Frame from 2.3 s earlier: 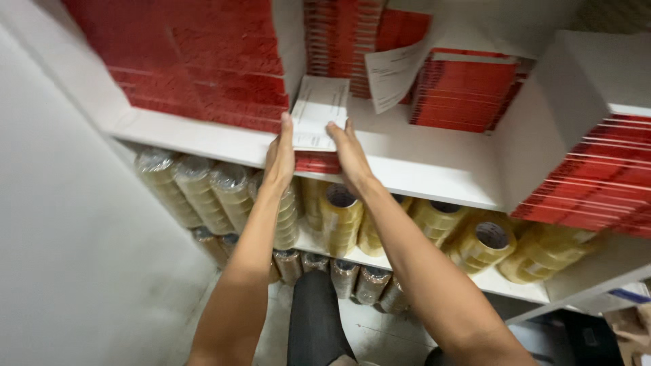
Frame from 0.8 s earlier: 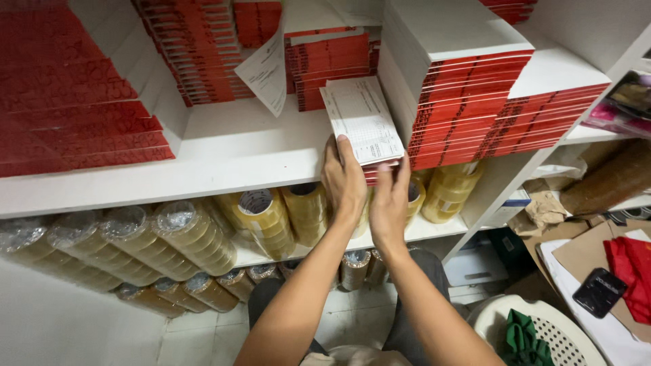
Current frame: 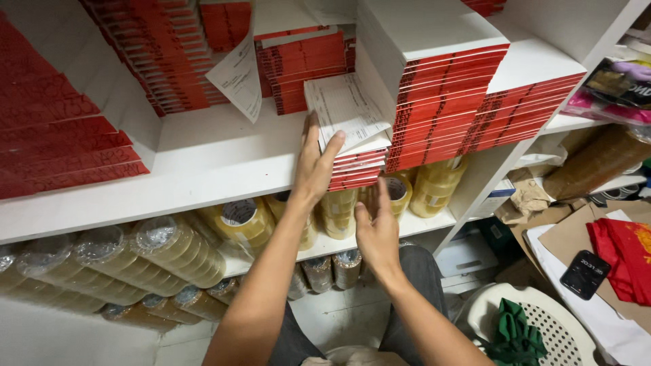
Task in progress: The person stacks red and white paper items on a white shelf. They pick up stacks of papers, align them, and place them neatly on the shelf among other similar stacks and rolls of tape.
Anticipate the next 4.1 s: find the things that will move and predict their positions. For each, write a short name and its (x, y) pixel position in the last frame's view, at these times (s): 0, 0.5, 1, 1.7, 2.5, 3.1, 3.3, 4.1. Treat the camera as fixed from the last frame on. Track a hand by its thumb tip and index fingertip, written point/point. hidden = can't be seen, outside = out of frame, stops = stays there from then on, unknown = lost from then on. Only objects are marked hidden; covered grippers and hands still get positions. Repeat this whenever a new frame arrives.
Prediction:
loose white printed sheet: (238, 78) (238, 78) (238, 78) (238, 78) (221, 50) (279, 6) (276, 1) outside
left hand: (343, 132)/(318, 116) (331, 129)/(319, 129) (351, 186)/(316, 131) (336, 180)/(311, 137) (224, 67)/(209, 59) outside outside outside
right hand: (355, 207)/(383, 174) (347, 216)/(382, 171) (339, 219)/(354, 174) (348, 200)/(357, 164) (340, 186)/(340, 147) (339, 190)/(343, 151) stops

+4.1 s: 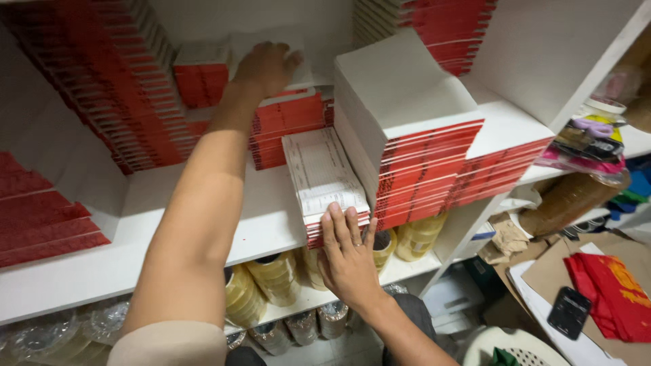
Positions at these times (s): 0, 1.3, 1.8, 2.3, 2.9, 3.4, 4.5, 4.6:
left hand: (304, 58)/(287, 59) (388, 104)/(390, 87) (371, 162)/(359, 150) (308, 196)/(294, 190) (287, 211)/(260, 193) (288, 214)/(262, 197) (291, 215)/(262, 206) (288, 214)/(261, 213)
right hand: (321, 251)/(326, 217) (399, 162)/(444, 121) (387, 195)/(421, 158) (396, 289)/(406, 252) (401, 341)/(409, 310) (410, 364)/(420, 332) (404, 348)/(413, 316) (401, 343)/(410, 312)

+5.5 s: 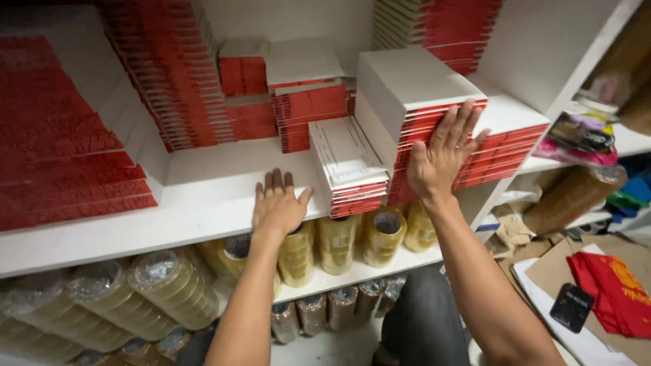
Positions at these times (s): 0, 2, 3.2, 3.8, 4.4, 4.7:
left hand: (309, 185)/(287, 173) (308, 189)/(280, 173) (309, 186)/(285, 176) (220, 153)/(203, 133) (216, 144)/(189, 114) (217, 146)/(199, 107)
right hand: (413, 140)/(452, 104) (410, 198)/(427, 166) (378, 169)/(392, 159) (227, 149)/(231, 125) (213, 137)/(210, 108) (217, 138)/(212, 109)

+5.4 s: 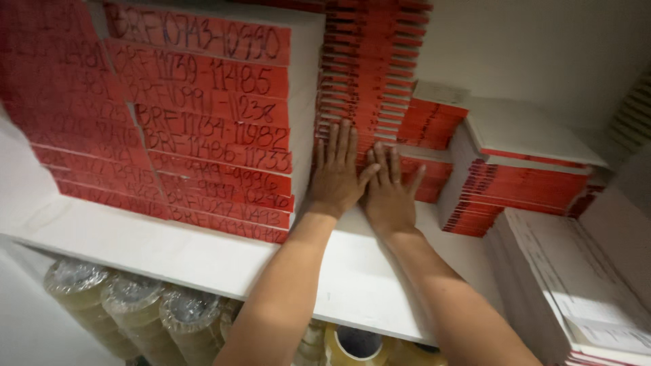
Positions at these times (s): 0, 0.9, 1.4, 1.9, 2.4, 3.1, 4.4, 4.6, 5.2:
left hand: (379, 167)/(354, 130) (431, 47)/outside (443, 53)/outside (435, 134)/(418, 84) (390, 225)/(354, 216) (376, 232)/(352, 218) (369, 234)/(344, 220) (371, 233)/(346, 218) (344, 221)/(328, 214)
right hand: (366, 185)/(370, 152) (368, 188)/(376, 154) (374, 186)/(377, 156) (363, 190)/(369, 160) (379, 212)/(384, 174) (384, 228)/(392, 224) (387, 237)/(392, 230) stops

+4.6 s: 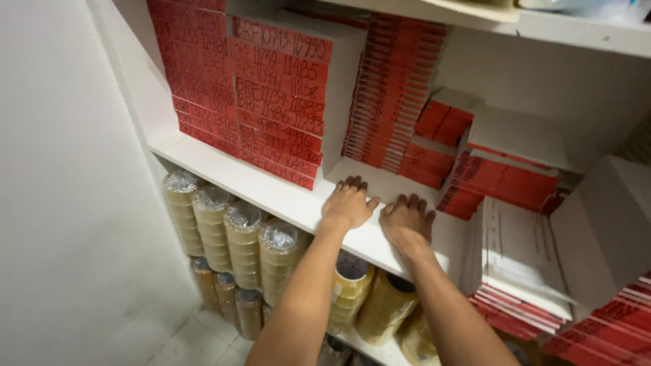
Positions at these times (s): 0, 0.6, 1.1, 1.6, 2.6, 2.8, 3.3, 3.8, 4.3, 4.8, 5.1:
left hand: (377, 197)/(363, 186) (355, 179)/(348, 176) (337, 166)/(337, 150) (339, 176)/(336, 163) (340, 177)/(336, 167) (339, 176)/(336, 167) (339, 177)/(336, 170) (341, 176)/(337, 172) (343, 182)/(335, 178) (342, 183)/(334, 182) (339, 185)/(332, 183)
right hand: (392, 204)/(399, 204) (394, 207)/(403, 203) (392, 202)/(402, 198) (392, 203)/(403, 197) (393, 204)/(402, 198) (393, 204)/(402, 197) (393, 204)/(402, 197) (391, 210)/(400, 202) (498, 292)/(478, 300) outside outside

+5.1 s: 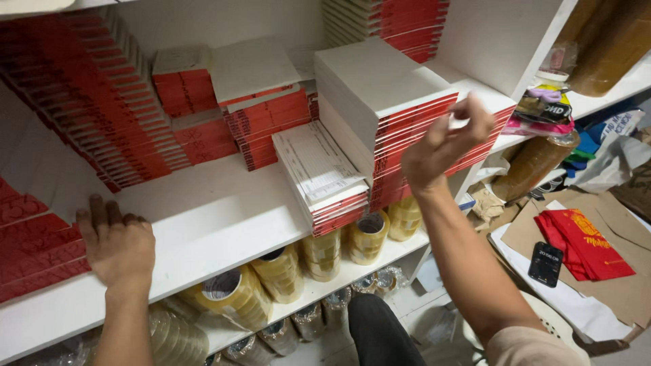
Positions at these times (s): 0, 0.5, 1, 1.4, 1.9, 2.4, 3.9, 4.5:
left hand: (133, 225)/(125, 228) (133, 224)/(124, 227) (135, 226)/(126, 228) (135, 229)/(126, 228) (136, 228)/(128, 232) (143, 218)/(143, 218) (393, 194)/(363, 168) (398, 182)/(357, 153)
right hand: (443, 122)/(456, 104) (443, 125)/(450, 112) (426, 146)/(431, 139) (424, 150)/(422, 152) (371, 194)/(399, 158) (392, 190)/(412, 151) (453, 167)/(474, 119) (451, 164)/(471, 118)

